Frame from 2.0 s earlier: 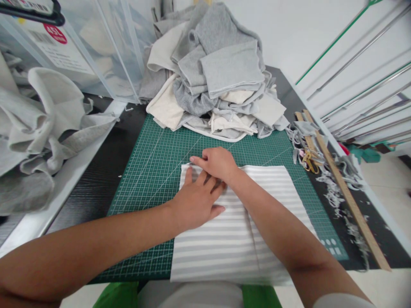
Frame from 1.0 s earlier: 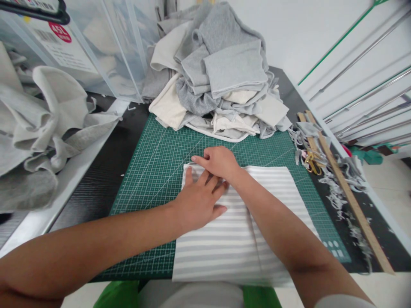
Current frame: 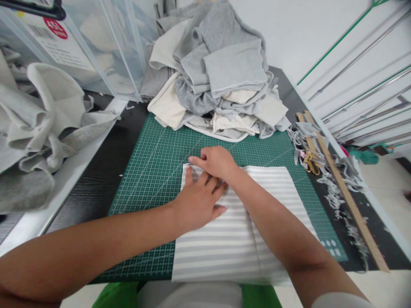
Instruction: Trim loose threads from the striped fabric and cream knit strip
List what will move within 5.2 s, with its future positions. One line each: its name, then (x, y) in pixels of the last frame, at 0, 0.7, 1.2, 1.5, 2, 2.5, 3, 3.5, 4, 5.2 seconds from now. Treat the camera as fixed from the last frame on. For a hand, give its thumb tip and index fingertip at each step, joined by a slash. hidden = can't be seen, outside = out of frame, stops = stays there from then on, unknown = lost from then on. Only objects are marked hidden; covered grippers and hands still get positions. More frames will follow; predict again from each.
grey and white striped fabric: (237, 222) (236, 222) (236, 221) (236, 219) (238, 218) (242, 217) (252, 224) (254, 229) (253, 230) (214, 233)
blue-handled thread snips: (189, 163) (188, 163) (188, 162) (187, 162) (234, 189) (288, 220) (316, 240) (325, 250) (332, 270) (234, 266)
left hand: (226, 208)/(227, 184) (227, 207)/(227, 183) (227, 208)/(227, 184) (227, 207)/(228, 184) (227, 207)/(228, 183) (227, 207)/(228, 184) (226, 206)/(228, 185) (223, 209)/(226, 186) (209, 274)/(219, 237) (195, 259)/(207, 246)
right hand: (190, 158)/(205, 164) (190, 158)/(205, 164) (188, 159)/(203, 162) (187, 158)/(202, 162) (212, 156)/(220, 163) (276, 217)/(283, 212) (305, 235)/(315, 232) (316, 246)/(317, 250) (305, 254)/(304, 257) (227, 266)/(221, 257)

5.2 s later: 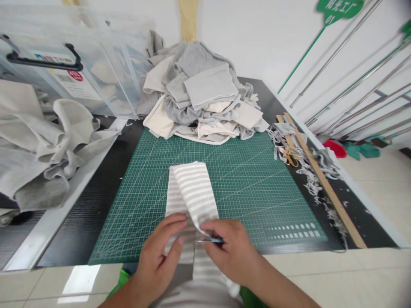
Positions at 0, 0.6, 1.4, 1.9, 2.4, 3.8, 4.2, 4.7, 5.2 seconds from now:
grey and white striped fabric: (194, 214) (194, 220) hidden hidden (75, 156) stops
cream knit strip: (159, 120) (159, 120) (159, 120) (159, 120) hidden (208, 202) (195, 201) (193, 208) (201, 173)
blue-handled thread snips: (212, 240) (217, 221) (232, 210) (237, 209) (210, 174) (232, 178) (223, 176) (223, 180) (260, 155)
left hand: (181, 238)/(189, 226) (179, 234)/(181, 216) unknown
right hand: (206, 241)/(201, 234) (210, 222)/(214, 213) (222, 214)/(222, 217) (228, 212)/(231, 221) (204, 177)/(210, 182) (220, 188)/(226, 183) (213, 183)/(220, 180) (210, 195)/(217, 189) (244, 159)/(253, 162)

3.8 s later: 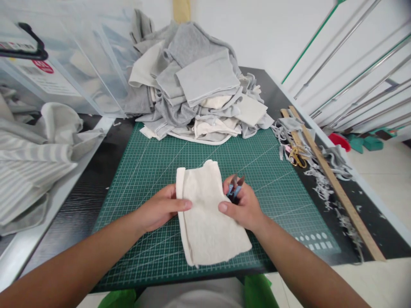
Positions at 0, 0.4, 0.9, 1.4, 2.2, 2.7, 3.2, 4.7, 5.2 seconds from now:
cream knit strip: (207, 216) (191, 212) (189, 222) (197, 179) (207, 179) (199, 198) (197, 173) (196, 176) (198, 177)
blue-handled thread snips: (234, 189) (223, 183) (223, 191) (267, 159) (262, 161) (259, 162) (237, 173) (215, 208) (210, 206)
left hand: (191, 205)/(201, 191) (168, 193)/(185, 189) unknown
right hand: (220, 203)/(227, 194) (211, 191)/(220, 187) (209, 211)/(216, 201) (247, 163)/(257, 167) (295, 156)/(279, 149) (245, 166)/(252, 154) (234, 173)/(235, 169) (204, 205)/(208, 210) (207, 206)/(207, 209)

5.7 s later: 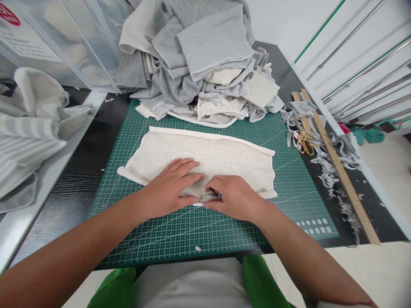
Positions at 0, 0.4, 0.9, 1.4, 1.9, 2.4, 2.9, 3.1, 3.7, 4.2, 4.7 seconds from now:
cream knit strip: (203, 161) (203, 161) (203, 161) (203, 161) (203, 161) (199, 157) (202, 152) (202, 149) (200, 157) stops
blue-handled thread snips: (211, 196) (211, 197) (212, 196) (211, 196) (212, 196) (220, 179) (226, 171) (227, 172) (225, 183) (225, 181) (224, 185)
left hand: (196, 199)/(203, 177) (195, 204)/(203, 176) (194, 209)/(203, 177) (196, 206)/(204, 176) (193, 212)/(204, 176) (198, 193)/(196, 164) (190, 179)/(196, 178) (189, 173)/(191, 174) (190, 189)/(187, 189) (195, 189)/(188, 186) (208, 192)/(205, 195)
right hand: (206, 204)/(208, 193) (205, 209)/(207, 192) (203, 206)/(206, 192) (203, 211)/(205, 193) (205, 213)/(206, 194) (211, 190)/(217, 175) (220, 175)/(224, 169) (226, 172)/(225, 169) (223, 186)/(223, 184) (216, 187)/(222, 183) (217, 191)/(220, 184)

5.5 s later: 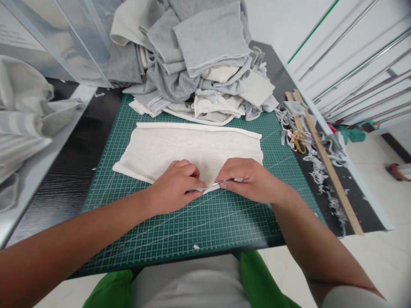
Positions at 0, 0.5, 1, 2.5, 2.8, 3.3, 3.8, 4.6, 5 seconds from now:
blue-handled thread snips: (225, 181) (214, 189) (214, 188) (211, 192) (210, 192) (205, 190) (209, 192) stops
right hand: (221, 185)/(215, 187) (215, 191)/(212, 197) (218, 191)/(217, 192) (215, 193)/(217, 194) (210, 194)/(217, 194) (207, 185)/(216, 188) (204, 193)/(216, 190) (204, 197)/(217, 191) (207, 194)/(216, 191)

